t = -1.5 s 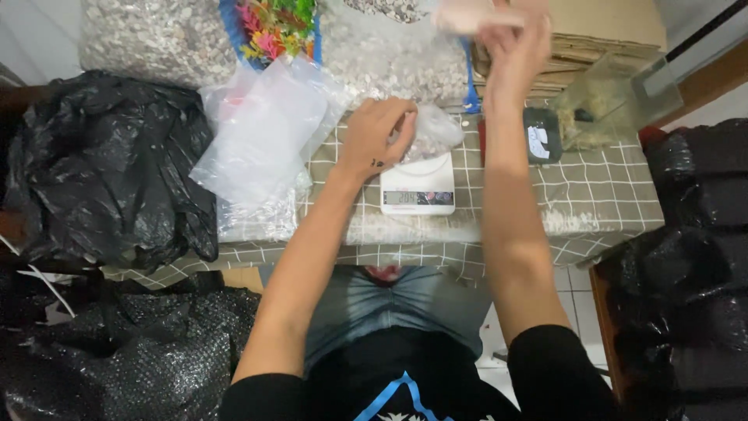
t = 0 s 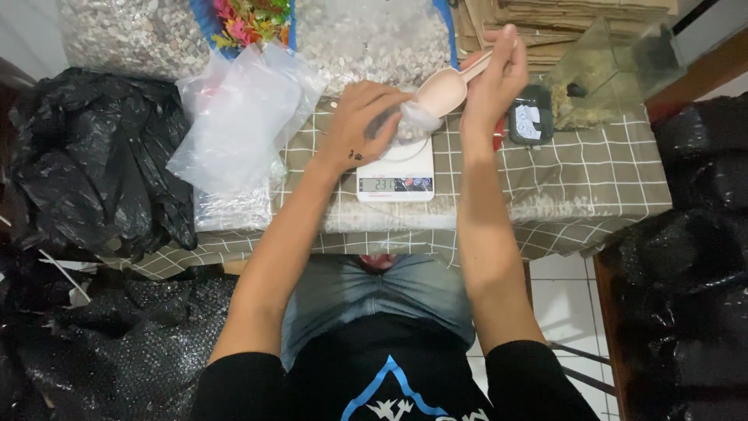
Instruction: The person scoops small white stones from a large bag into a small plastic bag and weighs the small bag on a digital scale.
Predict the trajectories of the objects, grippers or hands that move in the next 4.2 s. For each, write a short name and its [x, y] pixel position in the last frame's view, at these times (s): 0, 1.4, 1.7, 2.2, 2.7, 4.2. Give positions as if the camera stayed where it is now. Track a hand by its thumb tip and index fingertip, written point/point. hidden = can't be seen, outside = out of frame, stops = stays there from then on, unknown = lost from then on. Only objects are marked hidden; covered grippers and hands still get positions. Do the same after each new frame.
pale pink plastic scoop: [451, 85] [452, 7] outside [481, 58] [467, 95] [440, 99]
small clear plastic bag of stones: [411, 123] [396, 116] [399, 114] [402, 114] [408, 112] [403, 120]
left hand: [399, 113]/[412, 99] [370, 92]/[377, 81] [367, 95]/[377, 78] [369, 90]/[381, 80] [388, 104]/[406, 72] [378, 98]/[379, 114]
right hand: [511, 33]/[484, 41] outside outside [548, 41]/[522, 39] [507, 44]/[496, 49] [458, 86]/[466, 80]

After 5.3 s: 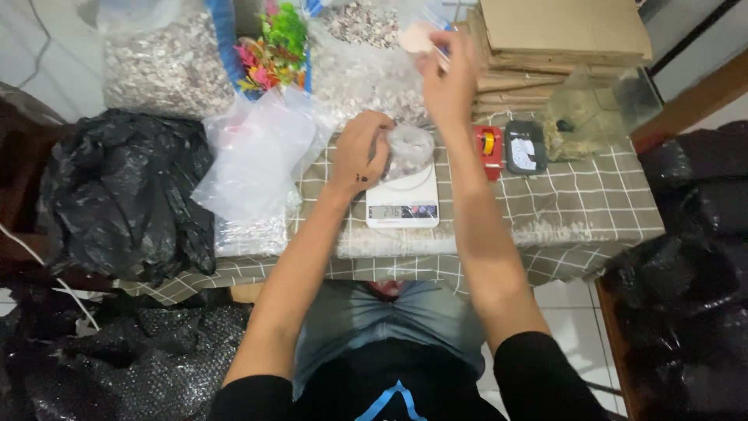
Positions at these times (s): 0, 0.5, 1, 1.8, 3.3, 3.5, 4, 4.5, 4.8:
pale pink plastic scoop: [421, 42] [432, 32] [460, 61] [431, 120] [432, 117] [432, 118] [446, 104] [426, 15] [463, 82]
small clear plastic bag of stones: [407, 152] [406, 149] [404, 149] [407, 152] [412, 137] [414, 141] [407, 145] [407, 141] [402, 145]
left hand: [380, 135]/[390, 129] [376, 132]/[386, 122] [363, 120]/[370, 125] [400, 126]/[399, 140] [403, 148]/[417, 128] [406, 138]/[408, 136] [392, 131]/[397, 133] [377, 124]/[387, 118] [367, 120]/[377, 111]
right hand: [432, 54]/[432, 39] [446, 54]/[435, 34] [488, 69]/[547, 45] [452, 80]/[452, 76] [456, 81]/[454, 81] [461, 81]/[459, 84] [492, 79]/[494, 84] [438, 24]/[431, 12] [521, 64]/[503, 55]

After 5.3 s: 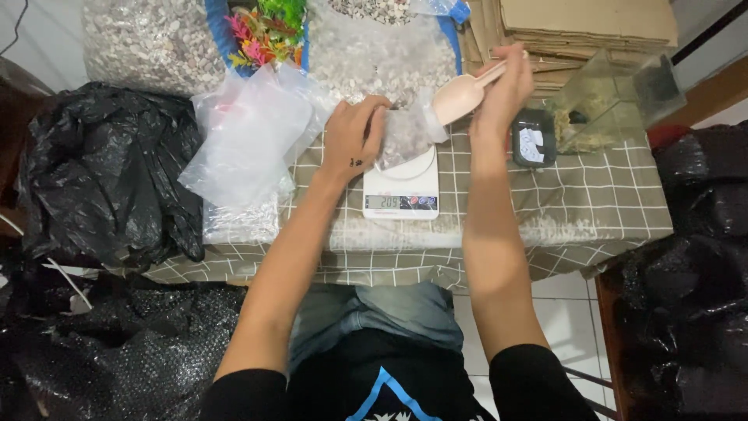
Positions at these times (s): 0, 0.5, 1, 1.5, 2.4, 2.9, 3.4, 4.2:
pale pink plastic scoop: [467, 92] [452, 98] [444, 100] [460, 98] [464, 29] [478, 99] [454, 106] [467, 100]
left hand: [380, 110]/[391, 109] [407, 143]/[401, 119] [406, 150]/[411, 118] [389, 150]/[406, 119] [362, 114]/[377, 98] [374, 115]/[390, 111] [391, 141]/[400, 121] [376, 114]/[384, 107]
right hand: [517, 48]/[495, 53] [498, 48]/[473, 55] [478, 50]/[456, 64] [507, 55]/[485, 60] [503, 27]/[490, 18] [546, 61]/[517, 61] [505, 59]/[481, 63] [526, 63]/[500, 69]

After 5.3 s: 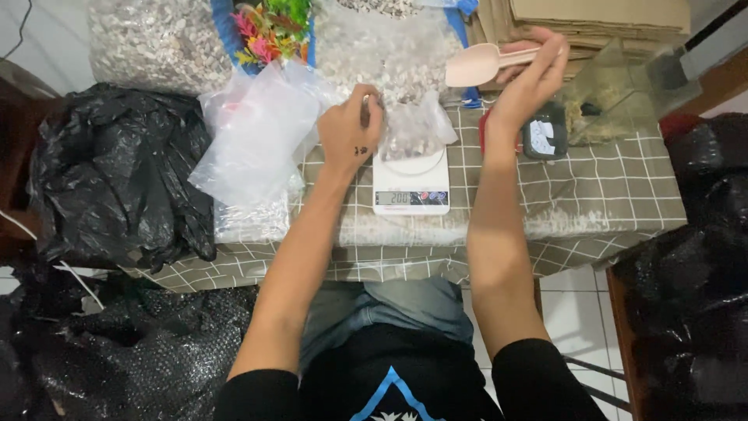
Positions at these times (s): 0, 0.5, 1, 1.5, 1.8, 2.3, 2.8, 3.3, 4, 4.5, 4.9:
pale pink plastic scoop: [484, 63] [484, 90] [451, 103] [474, 92] [485, 92] [486, 89] outside [478, 51] [478, 72] [490, 71] [499, 73]
small clear plastic bag of stones: [414, 129] [414, 129] [416, 132] [421, 129] [417, 130] [417, 130] [417, 130] [417, 130] [435, 132] [416, 117] [424, 140]
left hand: [371, 98]/[375, 101] [384, 120]/[400, 104] [425, 152]/[419, 108] [392, 113]/[404, 96] [383, 105]/[395, 92] [382, 106]/[394, 93] [358, 94]/[364, 77] [362, 99]/[367, 78] [428, 139]/[442, 124] [409, 105]/[429, 93] [393, 99]/[400, 80]
right hand: [558, 42]/[530, 35] [558, 45]/[525, 45] [498, 45]/[464, 55] [532, 53]/[503, 55] [550, 57]/[518, 57] [555, 57]/[524, 54] outside [539, 43]/[517, 39] [526, 69]/[501, 66] [544, 70]/[515, 68] [556, 73]/[529, 67]

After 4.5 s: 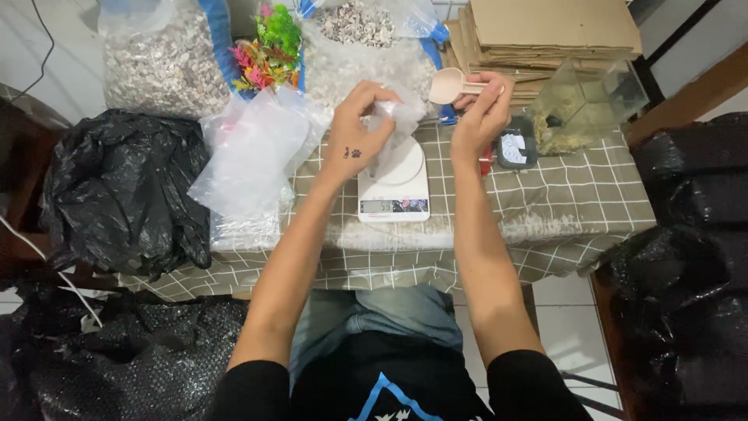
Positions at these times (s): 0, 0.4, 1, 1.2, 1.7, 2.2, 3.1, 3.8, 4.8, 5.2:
pale pink plastic scoop: [455, 87] [464, 88] [463, 88] [462, 89] [481, 116] [480, 128] [449, 124] [434, 131] [438, 127] [459, 124]
small clear plastic bag of stones: [393, 129] [401, 150] [401, 150] [401, 150] [400, 149] [404, 150] [408, 143] [402, 151] [404, 143] [400, 146]
left hand: [384, 117]/[399, 106] [370, 113]/[376, 96] [367, 123]/[379, 118] [364, 125]/[380, 120] [368, 125]/[379, 119] [376, 137]/[387, 125] [430, 101]/[436, 91] [428, 99]/[427, 111] [379, 130]/[391, 120] [380, 112]/[395, 97]
right hand: [500, 84]/[477, 84] [511, 86]/[489, 82] [522, 87]/[500, 80] [521, 86]/[499, 78] [550, 92]/[526, 90] [549, 104]/[523, 105] [493, 106]/[477, 110] [476, 112]/[461, 120] [492, 105]/[474, 109] [511, 107]/[493, 116]

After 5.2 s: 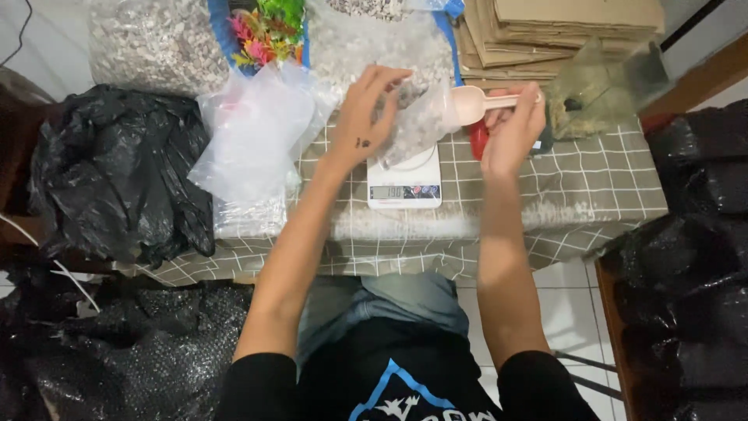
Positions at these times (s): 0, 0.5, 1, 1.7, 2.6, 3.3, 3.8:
pale pink plastic scoop: [476, 104] [474, 106] [507, 80] [496, 57] [489, 112] stops
small clear plastic bag of stones: [415, 127] [412, 126] [412, 126] [412, 126] [400, 92] [406, 93] [418, 126]
left hand: [396, 91]/[411, 74] [368, 97]/[382, 86] [353, 89]/[360, 73] [361, 97]/[372, 88] [394, 66]/[398, 55] [400, 66]/[405, 56] [390, 127]/[370, 86]
right hand: [533, 87]/[512, 97] [535, 89]/[510, 97] [575, 79]/[555, 75] [548, 55]/[535, 48] [520, 121]/[505, 114] [524, 122]/[508, 113] [528, 123]/[510, 114]

